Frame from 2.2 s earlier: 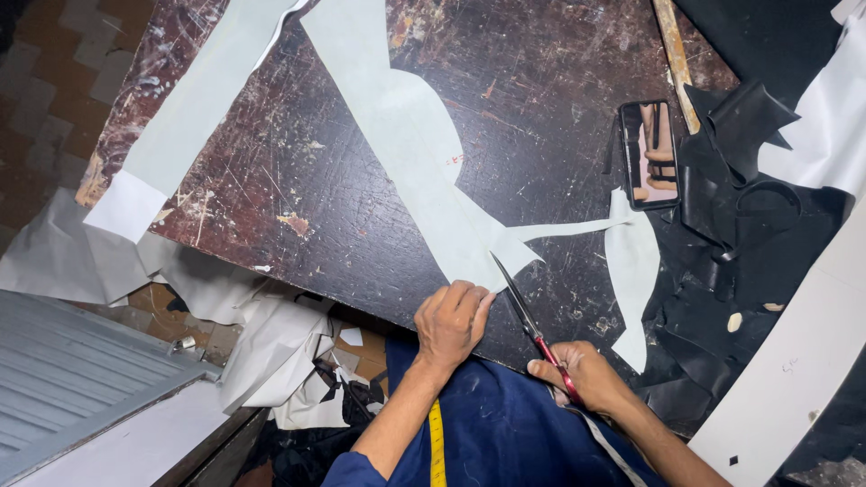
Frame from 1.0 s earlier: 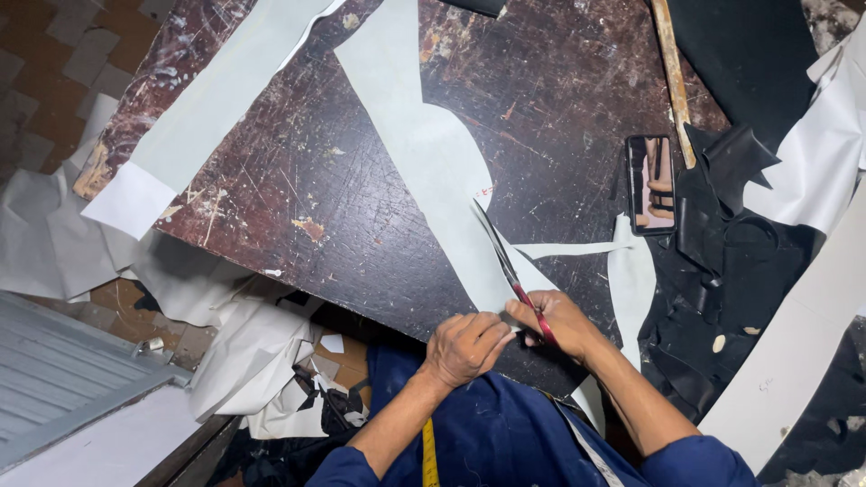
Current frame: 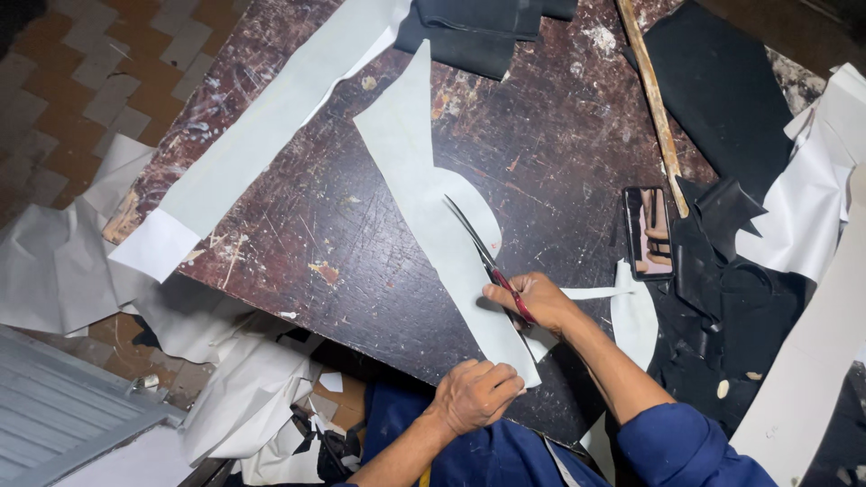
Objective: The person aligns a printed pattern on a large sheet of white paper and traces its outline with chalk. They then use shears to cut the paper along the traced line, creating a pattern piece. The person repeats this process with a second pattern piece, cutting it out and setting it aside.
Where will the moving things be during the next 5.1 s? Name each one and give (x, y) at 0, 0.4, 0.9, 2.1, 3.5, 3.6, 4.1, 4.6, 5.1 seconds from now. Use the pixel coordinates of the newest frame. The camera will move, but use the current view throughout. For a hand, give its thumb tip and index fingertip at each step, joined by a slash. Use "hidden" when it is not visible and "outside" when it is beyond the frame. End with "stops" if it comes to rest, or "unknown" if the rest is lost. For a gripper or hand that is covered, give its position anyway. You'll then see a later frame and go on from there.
red-handled shears: (492, 268) (478, 249) (469, 236) (435, 182) (537, 170) stops
long white cut strip: (440, 237) (438, 239) (439, 244) (442, 243) (364, 262) (376, 222) (299, 123) (341, 58) (341, 58)
curved white offcut: hidden (468, 203) (468, 203) (468, 203) (468, 203) (468, 203) (496, 231) (532, 340) (702, 424)
left hand: (519, 393)/(517, 386) (520, 393)/(515, 386) (432, 266)/(400, 207) (431, 268)/(400, 208) (273, 255)/(264, 245) (234, 227)/(231, 223) (221, 191)/(211, 173) (442, 313)/(472, 270) (598, 374)/(625, 320)
right hand: (487, 294)/(510, 313) (472, 271)/(495, 291) (457, 255)/(478, 276) (415, 198)/(437, 219) unknown

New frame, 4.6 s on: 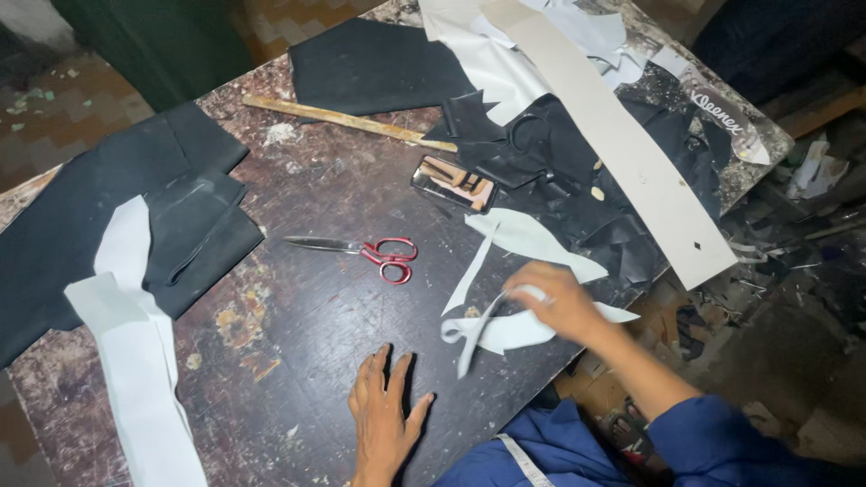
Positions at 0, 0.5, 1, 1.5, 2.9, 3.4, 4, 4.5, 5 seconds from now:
curved white offcut: (494, 318) (628, 208) (626, 169) stops
leaf-shaped white scrap: (532, 239) (532, 239) (576, 205) (544, 204) stops
white scrap with narrow neck: hidden hidden (539, 3) (520, 4) hidden (579, 303) (427, 284) (424, 331) (424, 208)
long beige cardboard template: (616, 135) (616, 135) (673, 55) (626, 91) stops
left hand: (430, 400)/(404, 355) (543, 286)/(509, 243) (598, 246)/(594, 213) (499, 299)/(488, 289) unknown
right hand: (517, 292)/(511, 286) (594, 156)/(628, 84) (598, 65)/(612, 39) outside (617, 405)/(616, 383) (584, 291)/(581, 276) (549, 206)/(556, 186) (486, 284)/(475, 251) (444, 210)/(441, 184)

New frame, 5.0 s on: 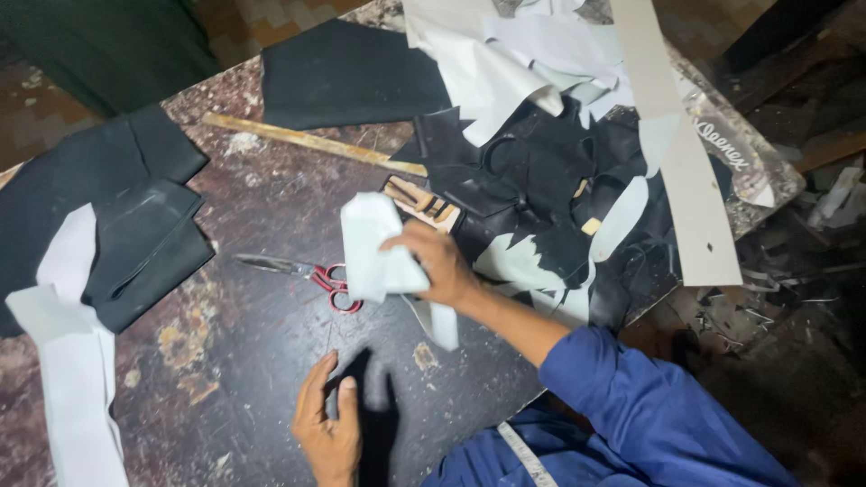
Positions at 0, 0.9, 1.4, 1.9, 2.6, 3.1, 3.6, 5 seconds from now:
white scrap with narrow neck: (386, 257) (403, 173) stops
large irregular white sheet: (568, 47) (522, 81) (476, 115) (610, 29) (477, 76) (468, 101) (254, 428) (336, 431)
left hand: (348, 381)/(336, 360) (349, 350)/(340, 343) (352, 349)/(342, 340) (421, 304)/(413, 295) (439, 186)/(401, 144) (195, 154)/(222, 108) outside (184, 465)/(170, 469)

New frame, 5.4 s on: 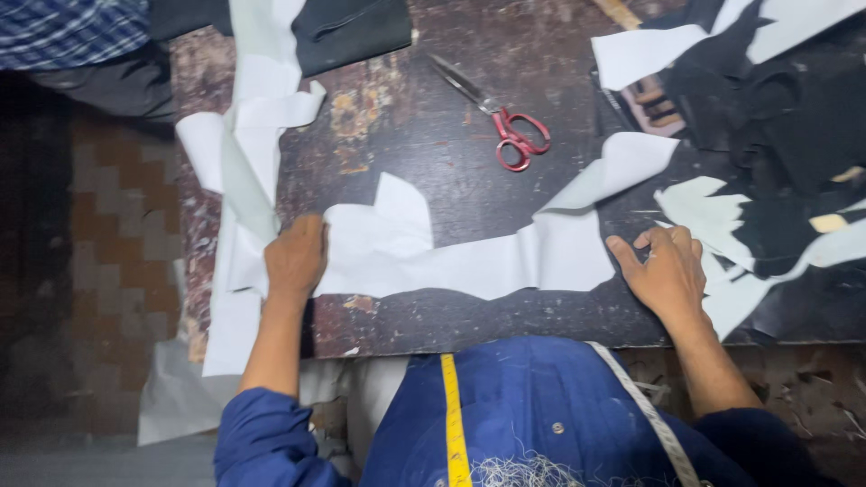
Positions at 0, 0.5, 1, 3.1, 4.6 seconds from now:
large irregular white sheet: (440, 264) (474, 255) (480, 256) (425, 236) (425, 236)
left hand: (331, 217)/(322, 215) (381, 224)/(381, 210) (283, 271)/(245, 278) (734, 332)/(715, 264) (232, 280)/(202, 259)
right hand: (619, 243)/(641, 244) (683, 248)/(684, 237) (705, 241)/(707, 232) unknown

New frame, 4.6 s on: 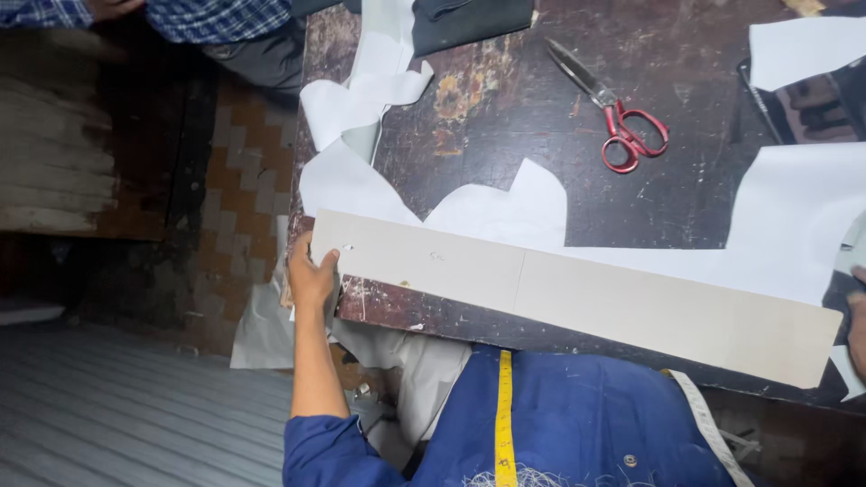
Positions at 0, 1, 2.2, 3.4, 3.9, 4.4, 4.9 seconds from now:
long beige cardboard template: (568, 294) (609, 319) (578, 288) (571, 295) (573, 286) (608, 290) (578, 286)
small cream chalk piece: hidden hidden hidden hidden outside (770, 278) (494, 263)
left hand: (339, 238)/(318, 215) (378, 265)/(367, 249) (374, 281)/(362, 266) (546, 329)/(532, 288) (555, 316)/(542, 274) (552, 318)/(541, 273) (564, 326)/(535, 276)
right hand: (832, 279)/(848, 253) (790, 285)/(820, 288) outside outside outside outside (493, 266)/(497, 253)

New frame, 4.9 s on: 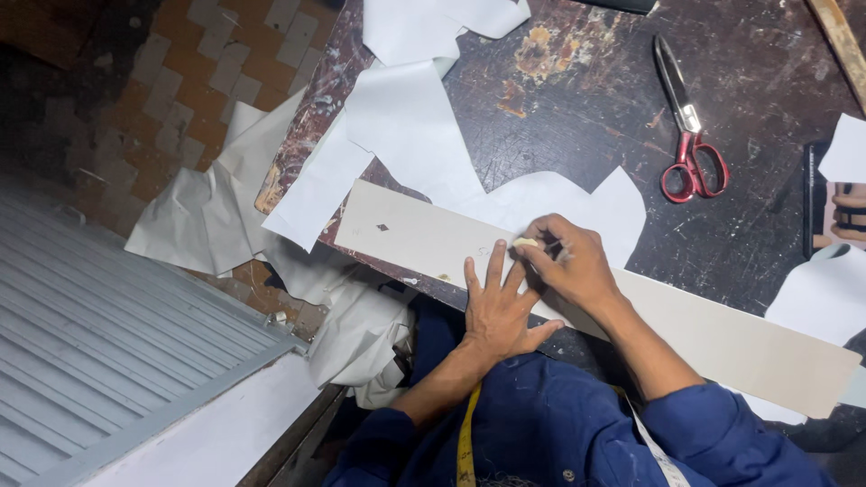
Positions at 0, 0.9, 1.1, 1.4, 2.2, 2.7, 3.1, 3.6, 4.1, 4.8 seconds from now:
long beige cardboard template: (589, 295) (589, 295) (589, 295) (589, 295) (567, 295) (593, 352) (585, 347) (578, 341) stops
small cream chalk piece: (525, 245) (584, 258) (715, 297) (747, 345) (850, 423) (850, 445) (849, 461) (849, 483) (856, 481) outside
left hand: (558, 326)/(547, 269) (561, 325)/(558, 270) (561, 324)/(560, 268) (562, 326)/(561, 268) (520, 299)/(520, 246) (516, 339)/(517, 290) (528, 362)/(533, 303) (520, 345)/(525, 299) stops
right hand: (523, 248)/(530, 236) (584, 267)/(579, 253) (706, 298)/(698, 286) (723, 337)/(721, 318) (824, 396)/(828, 410) (812, 447)/(815, 460) (833, 456)/(832, 462) (824, 443)/(829, 450) (826, 444)/(831, 455) (848, 456)/outside

